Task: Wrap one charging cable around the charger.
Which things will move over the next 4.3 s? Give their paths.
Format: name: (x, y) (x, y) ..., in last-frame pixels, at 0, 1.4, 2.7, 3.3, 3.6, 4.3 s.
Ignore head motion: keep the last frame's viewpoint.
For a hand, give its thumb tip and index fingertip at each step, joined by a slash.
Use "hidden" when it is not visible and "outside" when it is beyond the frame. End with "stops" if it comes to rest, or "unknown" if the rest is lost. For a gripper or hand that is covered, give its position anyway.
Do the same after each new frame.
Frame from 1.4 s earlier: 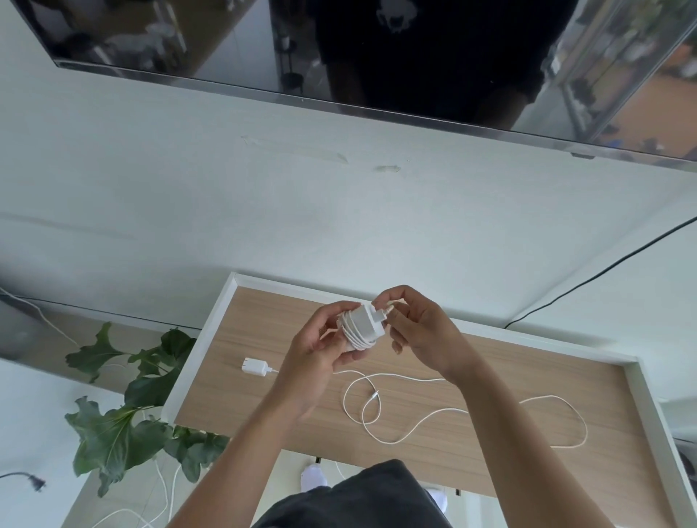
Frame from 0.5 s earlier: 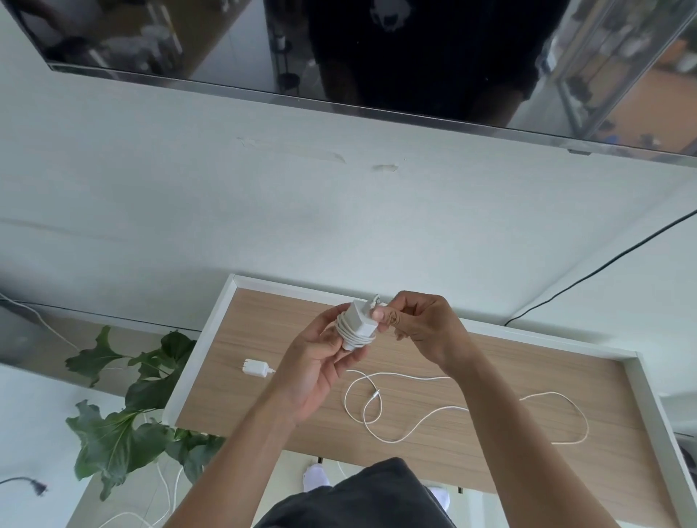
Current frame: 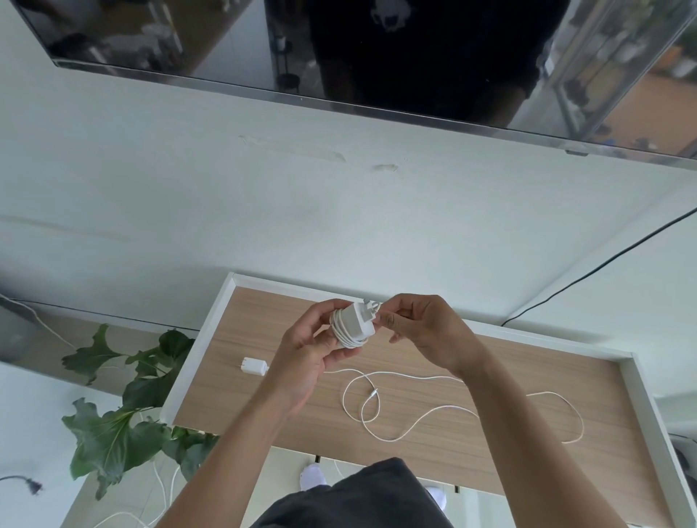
white charger with cable: (353, 324) (347, 329) (360, 334) (345, 320) (340, 314) (331, 314)
left hand: (340, 339)/(349, 309) (340, 340)/(347, 312) (351, 349)/(365, 318) (338, 336)/(344, 308) (333, 332)/(336, 303) (324, 327)/(325, 300)
right hand: (383, 316)/(378, 323) (372, 309)/(364, 319) (370, 293)/(366, 296) (355, 298)/(361, 302) (363, 298)/(363, 296) (365, 314)/(353, 318)

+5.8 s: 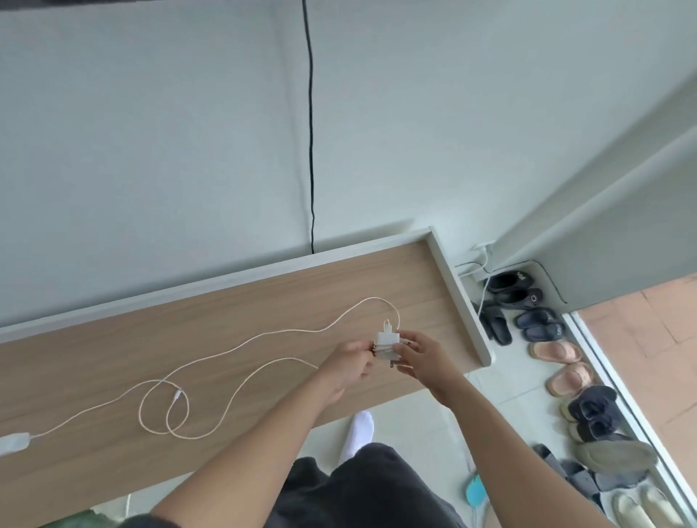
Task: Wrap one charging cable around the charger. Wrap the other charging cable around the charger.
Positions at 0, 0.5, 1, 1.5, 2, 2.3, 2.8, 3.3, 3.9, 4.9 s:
white charger with cable: (387, 344) (407, 344) (412, 346) stops
white charger with cable: (14, 443) (14, 443) (14, 443) (14, 443) (14, 443) (15, 443) (48, 446) (58, 419) (22, 382) (75, 413)
left hand: (371, 362)/(389, 356) (400, 354)/(410, 338) (369, 357)/(374, 339) (205, 397)/(218, 379) (10, 464)/(25, 442) outside (25, 458)/(28, 444) (28, 440)/(34, 419) outside/(11, 391) (22, 428)/(47, 412)
right hand: (396, 349)/(394, 339) (421, 347)/(414, 339) (413, 343)/(419, 331) (286, 359)/(297, 342) (140, 408)/(151, 384) (117, 425)/(123, 391) (126, 419)/(128, 422) (67, 404)/(65, 372) (4, 408)/(18, 422) (58, 385)/(66, 387)

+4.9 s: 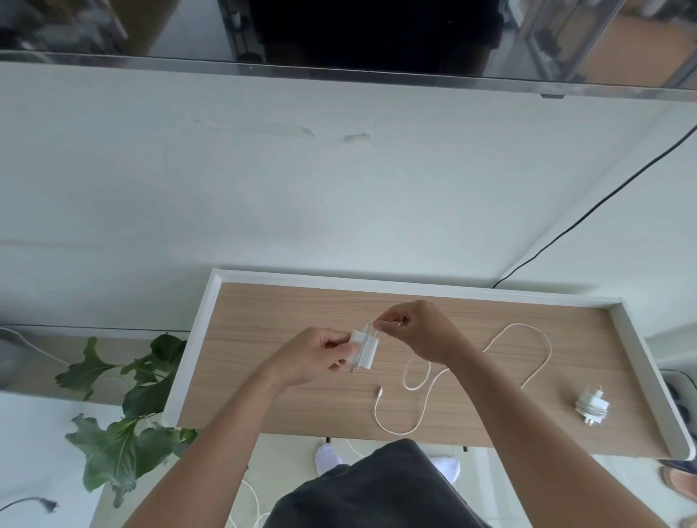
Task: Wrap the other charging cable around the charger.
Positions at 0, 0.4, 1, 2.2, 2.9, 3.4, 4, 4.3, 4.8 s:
white charger with cable: (363, 349) (348, 324) (341, 297) (344, 302) (354, 344) (332, 311) (337, 307) (358, 335) (355, 355)
left hand: (357, 345)/(366, 340) (349, 322)/(336, 321) (326, 292)/(335, 298) (338, 295)/(334, 302) (352, 333)/(363, 329) (331, 302)/(332, 301) (326, 295)/(341, 289) (342, 323)/(360, 312) (352, 341)/(359, 317)
right hand: (378, 323)/(377, 326) (364, 314)/(355, 314) (356, 319)/(364, 340) (354, 324)/(354, 336) (372, 311)/(365, 316) (353, 315)/(342, 314) (354, 334)/(357, 343) (365, 338)/(375, 344) (371, 309)/(366, 321)

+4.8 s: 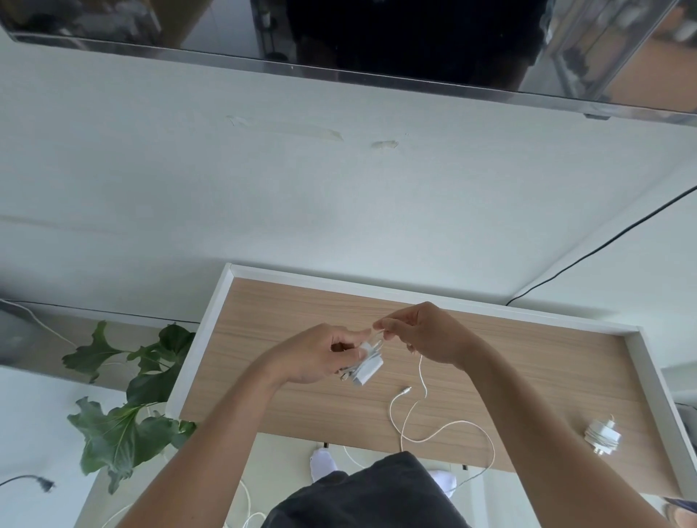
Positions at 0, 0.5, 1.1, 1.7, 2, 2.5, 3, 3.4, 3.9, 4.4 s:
white charger with cable: (364, 364) (340, 318) (349, 321) (357, 373) (351, 361) (335, 327) (340, 319) (349, 340) (348, 356) (333, 316)
left hand: (364, 349)/(373, 326) (335, 303)/(333, 310) (340, 310)/(354, 316) (355, 355)/(368, 352) (354, 345)/(362, 343) (330, 311)/(332, 317) (333, 307)/(337, 320) (338, 326)/(352, 327) (351, 343)/(352, 343) (325, 317)/(318, 315)
right hand: (385, 318)/(380, 330) (369, 339)/(368, 344) (358, 342)/(379, 356) (383, 346)/(379, 345) (375, 333)/(373, 340) (355, 342)/(342, 334) (353, 343)/(351, 345) (356, 353)/(364, 353) (369, 326)/(365, 337) (357, 337)/(355, 343)

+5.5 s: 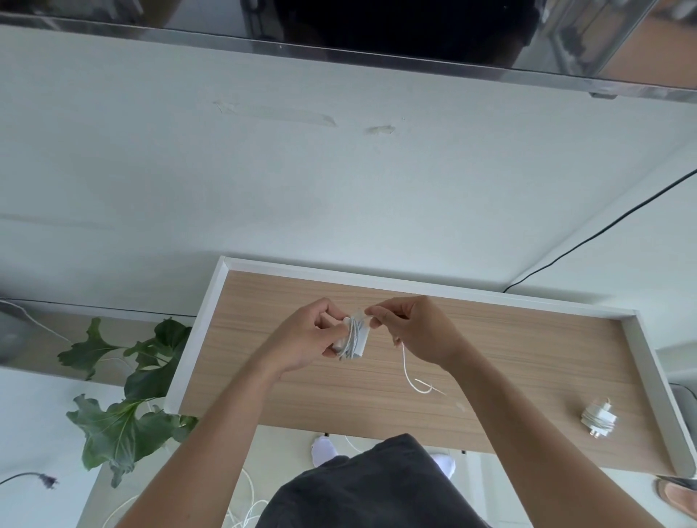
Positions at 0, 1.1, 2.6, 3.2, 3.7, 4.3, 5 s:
white charger with cable: (352, 337) (341, 304) (339, 307) (351, 323) (349, 337) (345, 319) (353, 311)
left hand: (343, 327)/(344, 325) (330, 303)/(332, 303) (332, 305)/(320, 306) (339, 316)/(334, 320) (344, 327)/(339, 327) (339, 310)/(332, 294) (346, 315)/(340, 309)
right hand: (376, 308)/(368, 318) (356, 333)/(363, 343) (362, 328)/(362, 335) (372, 335)/(376, 338) (384, 309)/(373, 312) (360, 325)/(365, 329) (354, 328)/(361, 337)

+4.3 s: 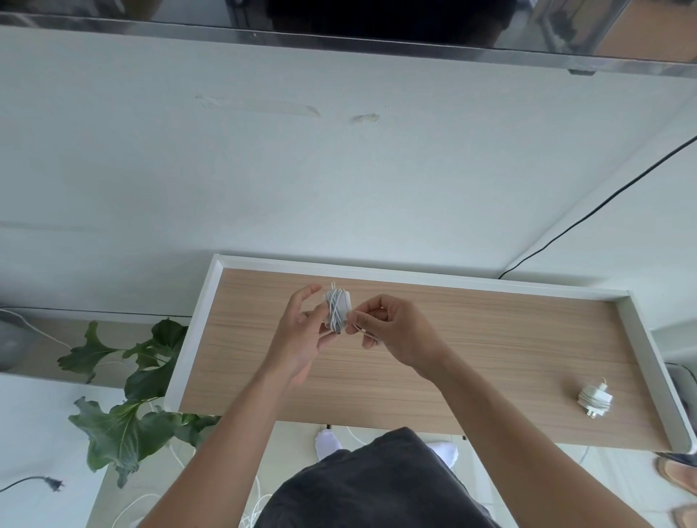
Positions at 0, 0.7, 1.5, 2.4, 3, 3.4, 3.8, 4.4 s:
white charger with cable: (338, 309) (345, 301) (333, 299) (341, 308) (343, 300) (345, 304) (352, 304) (343, 296)
left hand: (331, 301)/(325, 285) (338, 306)/(333, 300) (325, 295)/(332, 292) (341, 327)/(331, 297) (346, 315)/(331, 295) (342, 320)/(342, 294) (350, 319)/(344, 288) (335, 310)/(338, 285)
right hand: (352, 315)/(358, 318) (346, 317)/(354, 327) (353, 313)/(356, 322) (374, 293)/(372, 288) (368, 296)/(349, 286) (362, 298)/(362, 297) (360, 289)/(370, 285) (369, 287)/(353, 291)

